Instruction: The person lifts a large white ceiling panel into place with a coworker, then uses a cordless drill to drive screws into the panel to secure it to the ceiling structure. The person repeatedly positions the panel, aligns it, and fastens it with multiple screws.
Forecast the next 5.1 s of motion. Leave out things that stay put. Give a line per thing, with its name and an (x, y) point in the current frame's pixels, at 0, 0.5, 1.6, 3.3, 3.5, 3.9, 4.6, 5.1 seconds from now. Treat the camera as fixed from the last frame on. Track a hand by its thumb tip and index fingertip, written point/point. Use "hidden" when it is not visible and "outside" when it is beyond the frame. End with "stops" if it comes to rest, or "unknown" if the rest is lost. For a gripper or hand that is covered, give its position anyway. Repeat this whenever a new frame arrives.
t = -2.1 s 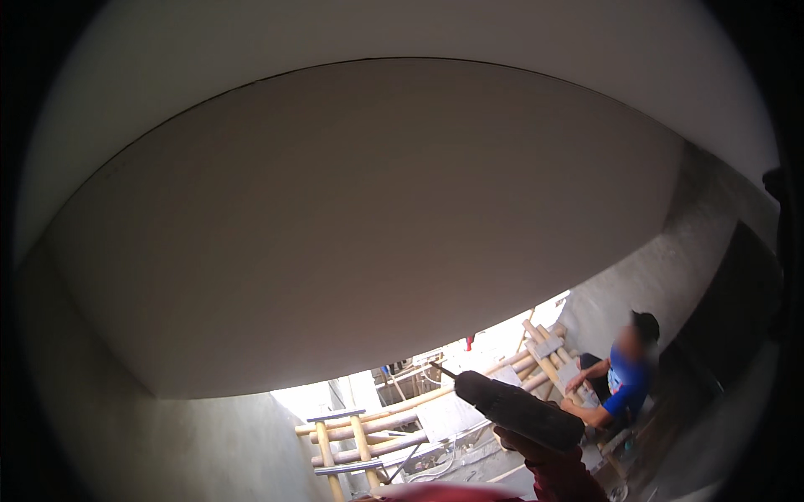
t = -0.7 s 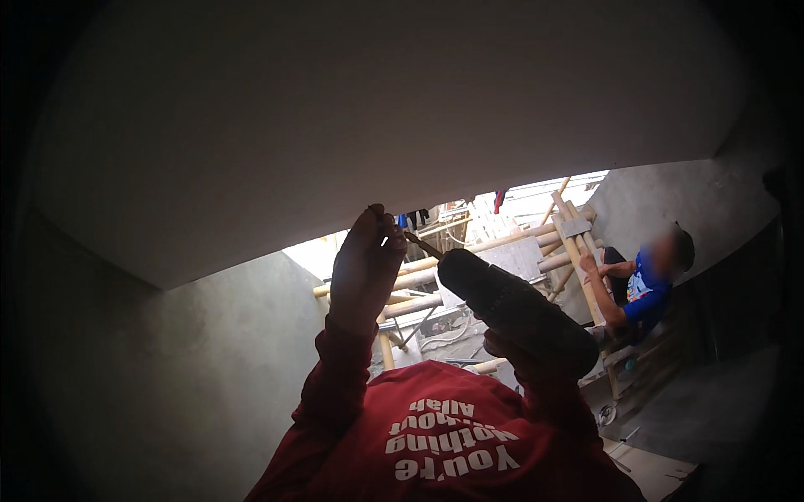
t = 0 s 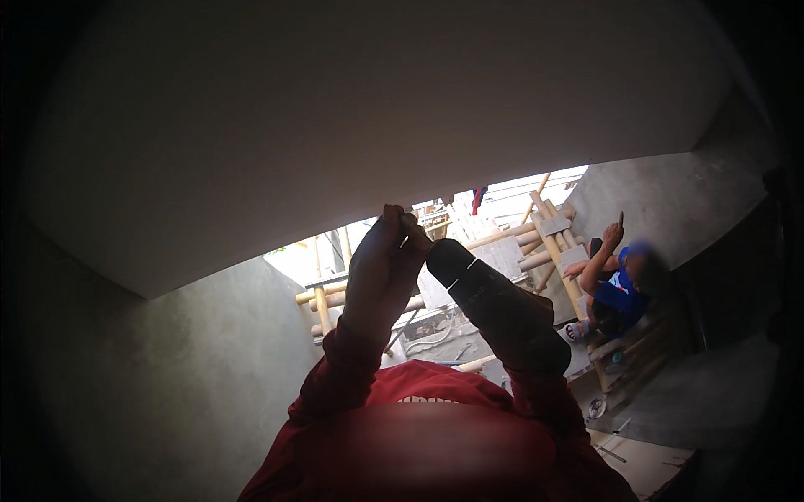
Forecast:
black cordless drill: (496, 305) (501, 217) hidden hidden hidden hidden hidden hidden
small black screw: (403, 218) (405, 147) hidden hidden hidden hidden hidden hidden
left hand: (384, 214)/(401, 212) (389, 127)/(407, 125) unknown
right hand: (416, 283)/(421, 261) (405, 155)/(405, 127) unknown

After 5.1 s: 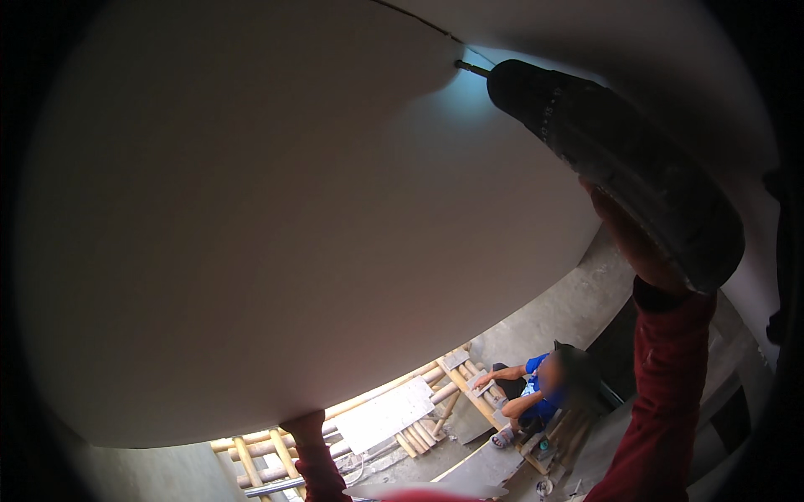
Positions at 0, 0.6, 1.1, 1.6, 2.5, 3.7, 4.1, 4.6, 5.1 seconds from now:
black cordless drill: (624, 161) (618, 148) (595, 140) (598, 236) (569, 146) (565, 122) (565, 128) (563, 465) (499, 476)
small black screw: (459, 64) (433, 56) (371, 58) stops
left hand: (313, 386)/(289, 371) (307, 385)/(284, 370) (301, 381)/(279, 368) (292, 385)/(272, 371) (279, 387)/(257, 372) (276, 390)/(256, 377) (276, 389)/(254, 375) outside outside
right hand: (679, 199)/(629, 136) (655, 181)/(622, 124) (649, 169)/(607, 104) (611, 273)/(615, 229) (524, 194)/(527, 141) (524, 170)/(526, 104) (552, 180)/(559, 116) (550, 470)/(573, 452) (488, 490)/(490, 471)

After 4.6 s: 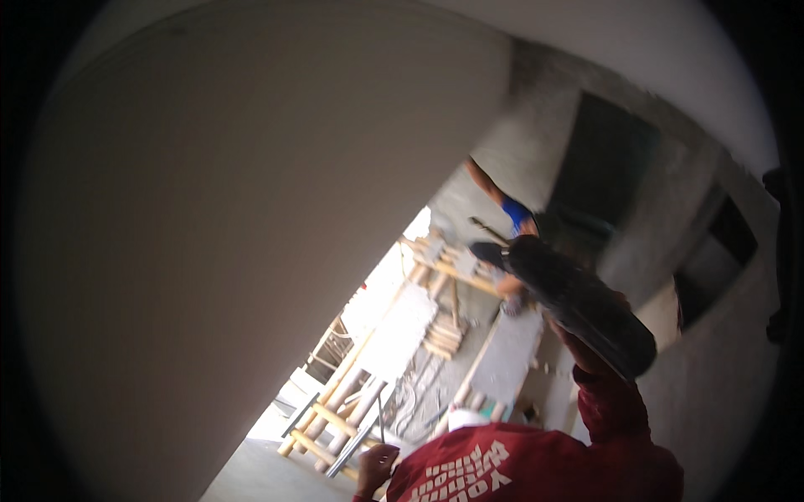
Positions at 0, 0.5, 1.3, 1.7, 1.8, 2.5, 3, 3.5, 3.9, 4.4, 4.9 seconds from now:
black cordless drill: (572, 299) (518, 335) (511, 276) (515, 265) (515, 263) (509, 241) (513, 232) (509, 221) (510, 228) (493, 156) (481, 46)
small black screw: hidden hidden hidden hidden hidden (447, 198) (466, 194) (459, 186) (460, 201) (449, 99) (392, 11)
left hand: (392, 449)/(394, 448) (408, 458)/(407, 456) (443, 411)/(442, 406) (439, 408)/(436, 405) (435, 408)/(431, 405) (457, 200)/(451, 193) (465, 201)/(463, 194) (457, 188)/(456, 184) (457, 199)/(457, 198) (440, 101)/(449, 99) (392, 22)/(398, 14)
right hand: (561, 308)/(576, 283) (515, 353)/(508, 333) (510, 287)/(509, 276) (513, 277)/(512, 262) (515, 276)/(512, 260) (506, 257)/(493, 249) (514, 249)/(502, 235) (508, 242)/(500, 221) (505, 240)/(496, 225) (497, 177)/(487, 163) (469, 69)/(471, 52)

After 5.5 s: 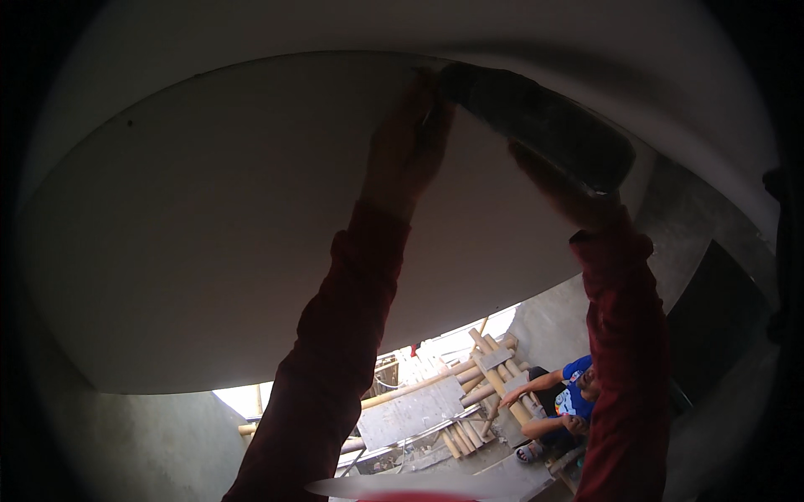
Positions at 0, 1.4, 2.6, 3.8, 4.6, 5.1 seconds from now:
black cordless drill: (540, 120) (555, 86) (530, 71) (548, 103) (513, 449) (499, 458)
small black screw: (418, 70) (412, 53) (402, 56) (418, 69) (418, 69) hidden
left hand: (421, 85)/(434, 73) (320, 356)/(305, 342) (309, 351)/(305, 337) (325, 352)/(306, 339) outside outside
right hand: (515, 155)/(515, 128) (537, 133)/(527, 104) (518, 106)/(504, 69) (557, 130)/(554, 90) (496, 464)/(500, 442) (484, 471)/(490, 459)

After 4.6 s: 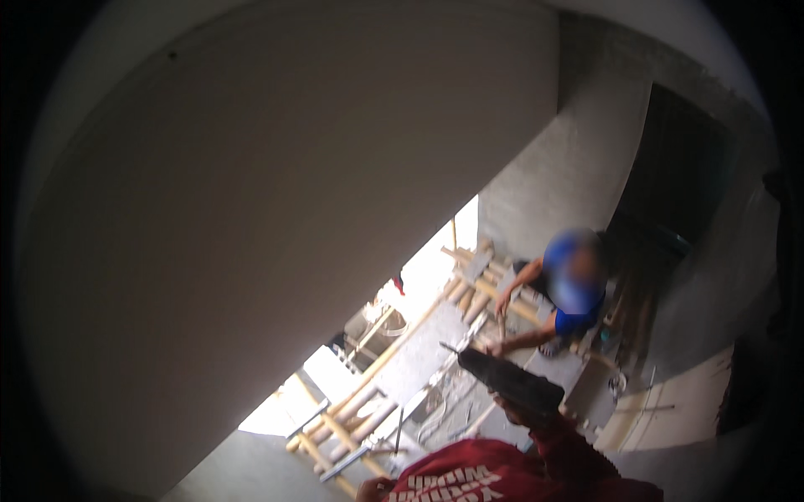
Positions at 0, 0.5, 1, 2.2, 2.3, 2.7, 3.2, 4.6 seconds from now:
black cordless drill: (510, 380) (499, 394) (492, 398) (430, 471) (426, 468) (451, 483) (464, 484) (472, 472)
small black screw: hidden hidden hidden (352, 458) (349, 448) (381, 447) (399, 443) (408, 427)
left hand: (398, 478)/(399, 474) (413, 495)/(411, 493) (369, 480)/(367, 479) (346, 458)/(349, 456) (343, 451)/(347, 448) (374, 449)/(378, 447) (389, 443)/(395, 445) (393, 424)/(411, 419)
right hand: (498, 402)/(494, 377) (489, 413)/(490, 398) (479, 423)/(476, 415) (433, 475)/(428, 465) (426, 477)/(422, 467) (445, 493)/(443, 482) (460, 494)/(461, 482) (457, 485)/(460, 473)

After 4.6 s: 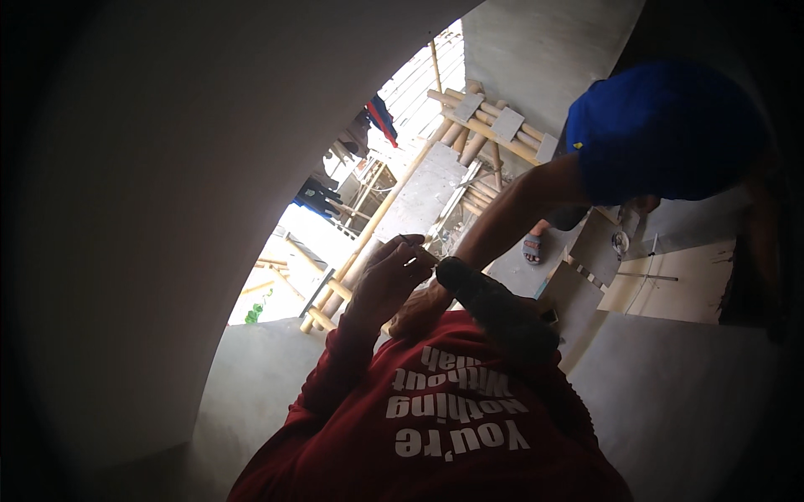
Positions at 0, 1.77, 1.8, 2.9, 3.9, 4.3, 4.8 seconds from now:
black cordless drill: (496, 307) (429, 222) (428, 218) (413, 190) (409, 184) (407, 174) (402, 175)
small black screw: (416, 248) (344, 169) (346, 165) (335, 143) (333, 139) stops
left hand: (396, 245)/(417, 238) (284, 207)/(275, 195) (284, 206)/(275, 195) (286, 211)/(273, 196) (288, 206)/(270, 189) stops
right hand: (482, 326)/(483, 309) (409, 251)/(402, 239) (407, 245)/(401, 233) (393, 211)/(387, 199) (398, 202)/(393, 187) (398, 193)/(393, 178) (394, 190)/(386, 169)

